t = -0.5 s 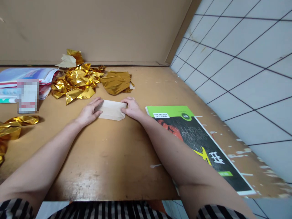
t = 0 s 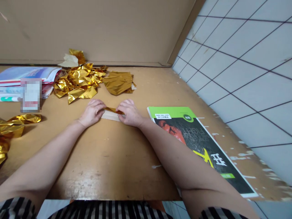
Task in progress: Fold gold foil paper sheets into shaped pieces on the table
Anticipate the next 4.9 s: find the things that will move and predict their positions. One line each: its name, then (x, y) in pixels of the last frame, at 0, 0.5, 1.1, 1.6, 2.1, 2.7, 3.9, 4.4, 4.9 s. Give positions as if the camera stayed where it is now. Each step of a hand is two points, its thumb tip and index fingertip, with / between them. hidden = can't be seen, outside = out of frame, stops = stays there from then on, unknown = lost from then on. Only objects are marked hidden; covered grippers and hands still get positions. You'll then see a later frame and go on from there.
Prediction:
left hand: (103, 110)/(107, 108) (114, 122)/(115, 110) (111, 120)/(107, 109) (111, 124)/(108, 111) (114, 123)/(109, 111) (117, 125)/(115, 113) (117, 124)/(112, 110) (112, 127)/(110, 113) (110, 125)/(106, 111)
right hand: (118, 114)/(115, 114) (115, 116)/(114, 114) (115, 114)/(116, 114) (105, 125)/(107, 112) (113, 123)/(115, 111) (114, 123)/(115, 111) (113, 126)/(117, 113) (112, 126)/(117, 113) (107, 134)/(107, 119)

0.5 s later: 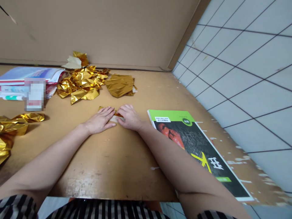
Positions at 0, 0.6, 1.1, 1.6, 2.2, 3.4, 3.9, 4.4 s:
left hand: (115, 123)/(116, 112) (112, 121)/(108, 110) (112, 125)/(109, 113) (115, 124)/(110, 112) (118, 126)/(116, 115) (118, 126)/(113, 112) (113, 128)/(111, 114) (111, 126)/(107, 113)
right hand: (115, 117)/(115, 116) (116, 116)/(116, 115) (106, 126)/(108, 113) (114, 125)/(116, 113) (115, 124)/(116, 113) (114, 127)/(118, 115) (113, 127)/(118, 115) (108, 135)/(108, 121)

